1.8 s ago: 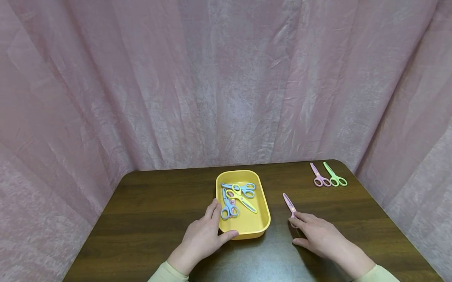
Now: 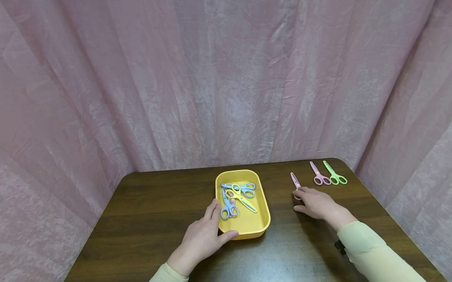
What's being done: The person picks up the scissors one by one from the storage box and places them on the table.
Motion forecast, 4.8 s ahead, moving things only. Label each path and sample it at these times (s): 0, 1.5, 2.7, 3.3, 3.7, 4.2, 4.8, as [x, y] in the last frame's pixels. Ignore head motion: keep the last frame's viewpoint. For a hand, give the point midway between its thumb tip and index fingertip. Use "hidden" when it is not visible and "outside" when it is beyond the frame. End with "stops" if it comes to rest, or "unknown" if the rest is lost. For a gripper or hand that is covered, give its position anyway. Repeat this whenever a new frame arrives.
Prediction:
pink scissors: [297, 185] [301, 175] stops
right hand: [291, 200] [292, 188] [290, 185] [273, 183] [263, 184] [254, 186] [245, 192]

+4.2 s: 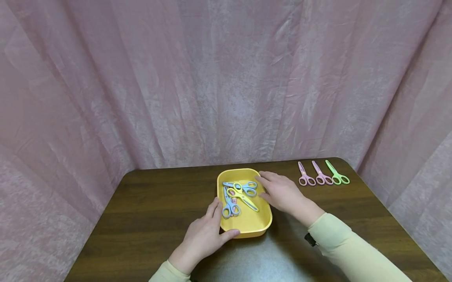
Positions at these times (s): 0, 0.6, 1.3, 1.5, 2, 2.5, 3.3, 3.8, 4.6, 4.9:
right hand: [256, 185] [246, 191] [244, 190] [243, 190] [242, 192] stops

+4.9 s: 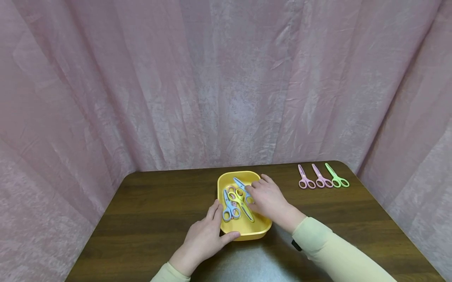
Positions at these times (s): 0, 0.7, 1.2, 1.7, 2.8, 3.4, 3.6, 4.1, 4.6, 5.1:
blue scissors: [246, 190] [248, 189] [252, 189] [259, 190] [278, 193] [283, 198] [285, 201] [287, 208] [288, 212] [290, 214]
right hand: [246, 196] [248, 198] [252, 199] [259, 198] [275, 202] [280, 206] [281, 209] [283, 215] [284, 220] [285, 225]

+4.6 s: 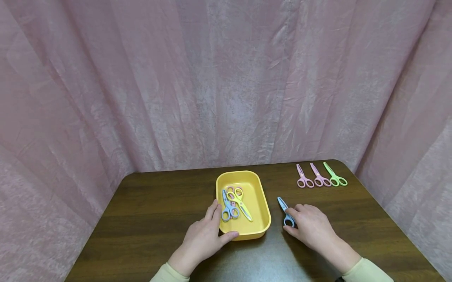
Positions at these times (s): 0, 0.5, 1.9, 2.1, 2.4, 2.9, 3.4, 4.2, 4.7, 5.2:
blue scissors: [287, 211] [288, 213] [290, 217] [290, 217] [290, 217] [290, 217] [290, 215] [289, 207] [288, 202] [286, 196]
right hand: [283, 219] [284, 224] [285, 234] [284, 238] [284, 240] [284, 240] [283, 236] unknown

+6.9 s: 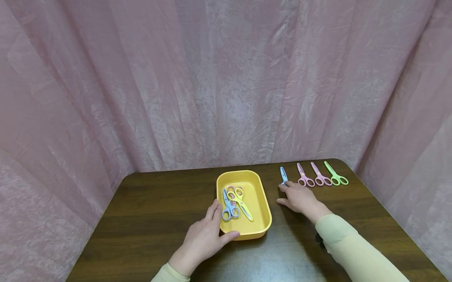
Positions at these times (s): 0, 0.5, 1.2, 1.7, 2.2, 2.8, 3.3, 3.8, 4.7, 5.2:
right hand: [276, 193] [277, 191] [278, 189] [278, 189] [277, 187] [271, 185] [264, 185] [252, 190] [236, 200] [232, 200]

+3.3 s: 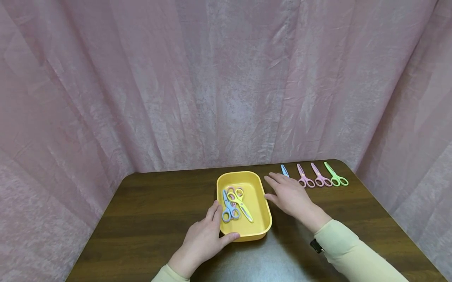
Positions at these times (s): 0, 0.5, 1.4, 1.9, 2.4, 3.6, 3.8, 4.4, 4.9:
yellow scissors: [240, 203] [240, 203] [240, 203] [240, 203] [238, 202] [240, 205] [241, 205] [245, 208] [247, 210]
right hand: [264, 185] [252, 191] [235, 200] [232, 200] [230, 201] [233, 207] [234, 207] [240, 205] [242, 206]

